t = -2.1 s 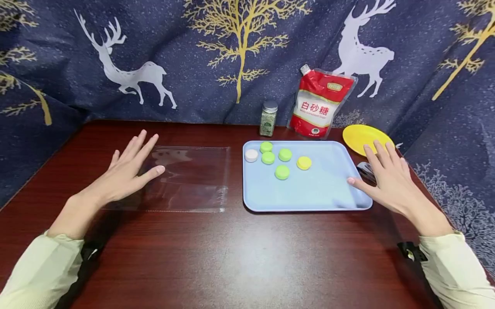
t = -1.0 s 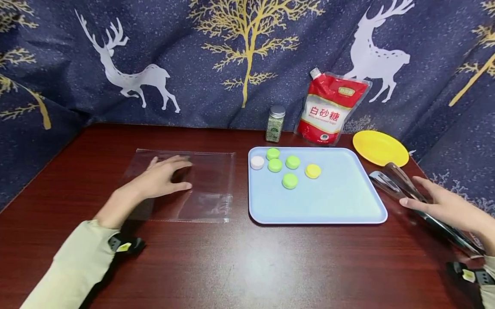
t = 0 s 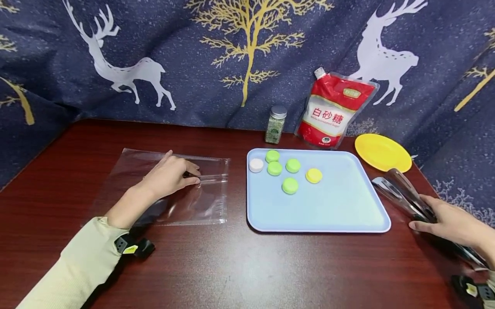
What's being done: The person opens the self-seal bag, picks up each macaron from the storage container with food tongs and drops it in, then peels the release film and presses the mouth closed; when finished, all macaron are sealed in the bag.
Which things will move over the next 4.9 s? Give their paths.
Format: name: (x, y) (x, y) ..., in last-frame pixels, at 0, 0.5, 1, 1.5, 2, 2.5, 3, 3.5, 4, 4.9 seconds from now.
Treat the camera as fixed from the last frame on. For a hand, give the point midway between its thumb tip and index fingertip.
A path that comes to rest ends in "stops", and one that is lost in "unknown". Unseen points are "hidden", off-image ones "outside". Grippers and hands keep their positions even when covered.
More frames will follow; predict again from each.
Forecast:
metal food tongs: (426, 219) (427, 217) (428, 219) (429, 220) (431, 219) (436, 220) stops
right hand: (416, 211) (415, 210) (414, 208) (414, 208) (413, 207) (412, 207) (338, 188) (222, 217) (221, 221) (413, 193)

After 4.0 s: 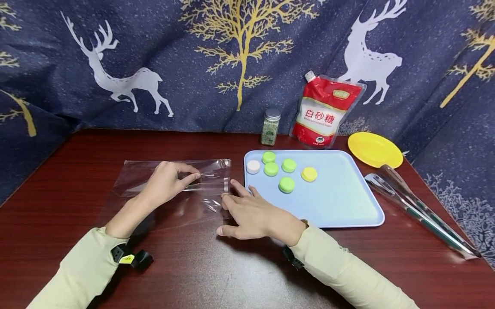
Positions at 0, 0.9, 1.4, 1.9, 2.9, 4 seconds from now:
metal food tongs: (418, 210) (418, 210) (421, 211) (408, 203) (373, 184) (349, 185)
right hand: (220, 221) (403, 187) (427, 214) unknown

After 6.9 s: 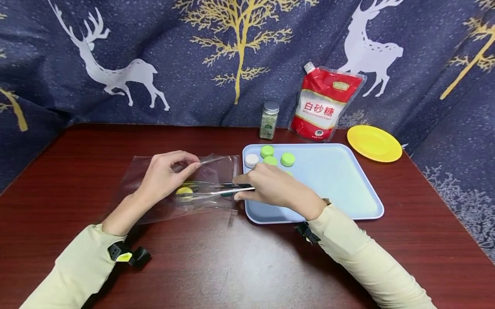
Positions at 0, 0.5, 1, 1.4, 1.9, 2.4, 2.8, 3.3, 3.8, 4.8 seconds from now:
metal food tongs: (220, 191) (222, 190) (222, 190) (223, 189) (224, 189) (223, 190) (218, 189) (210, 179) (205, 174) (199, 174)
yellow macaron: (184, 193) (185, 193) (185, 193) (187, 192) (187, 193) (186, 193) (181, 191) (173, 179) (171, 170) (162, 172)
left hand: (198, 165) (167, 187) (161, 191) (160, 189) (157, 188) (153, 179) (154, 178) (155, 176) (155, 173) (152, 171)
right hand: (234, 194) (235, 195) (234, 195) (236, 194) (236, 193) (236, 195) (231, 193) (221, 185) (214, 180) (207, 185)

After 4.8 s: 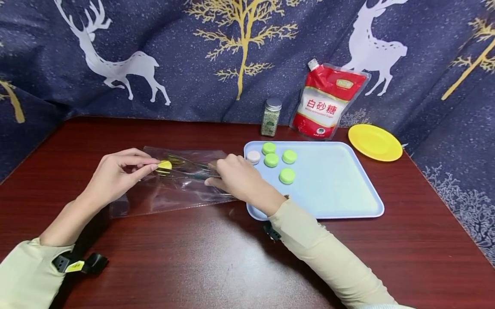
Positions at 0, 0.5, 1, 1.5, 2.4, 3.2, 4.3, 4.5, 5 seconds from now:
metal food tongs: (201, 171) (271, 171) (353, 170) (341, 179) (332, 180) (333, 180) (288, 175) (277, 176) (246, 175)
green macaron: (287, 176) (287, 176) (287, 176) (287, 176) (287, 176) (287, 175) (244, 174) (235, 176) (207, 177)
right hand: (210, 182) (279, 179) (366, 181) (358, 188) (348, 189) (349, 189) (305, 183) (295, 184) (264, 180)

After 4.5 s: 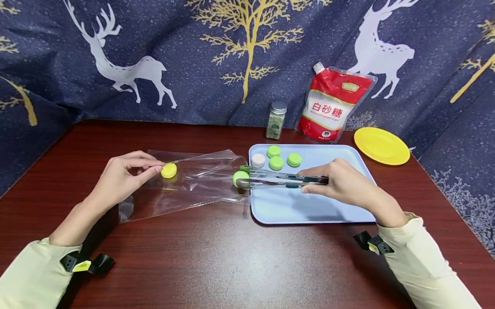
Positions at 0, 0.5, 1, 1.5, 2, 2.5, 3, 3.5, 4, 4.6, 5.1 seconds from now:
metal food tongs: (282, 179) (251, 177) (232, 173) (222, 170) (220, 170) (219, 168) (218, 167) (233, 170) (309, 162) (346, 163) (341, 165)
green macaron: (241, 179) (213, 179) (198, 174) (188, 171) (186, 171) (185, 168) stops
right hand: (300, 186) (270, 182) (249, 177) (235, 176) (231, 173) (229, 172) (227, 171) (247, 175) (325, 172) (363, 172) (358, 173)

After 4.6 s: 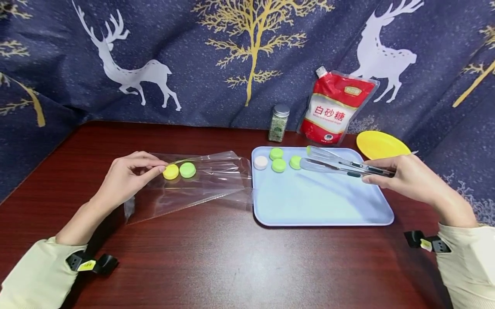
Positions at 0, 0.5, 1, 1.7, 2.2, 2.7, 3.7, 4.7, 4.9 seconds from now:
metal food tongs: (348, 166) (344, 168) (337, 169) (338, 166) (324, 168) (294, 177) (252, 178) (228, 195) (228, 195)
green macaron: (296, 162) (296, 162) (296, 162) (296, 160) (279, 161) (253, 177) (211, 181) (188, 203) (187, 204)
right hand: (365, 174) (360, 176) (353, 177) (354, 175) (341, 178) (312, 184) (270, 185) (244, 199) (246, 200)

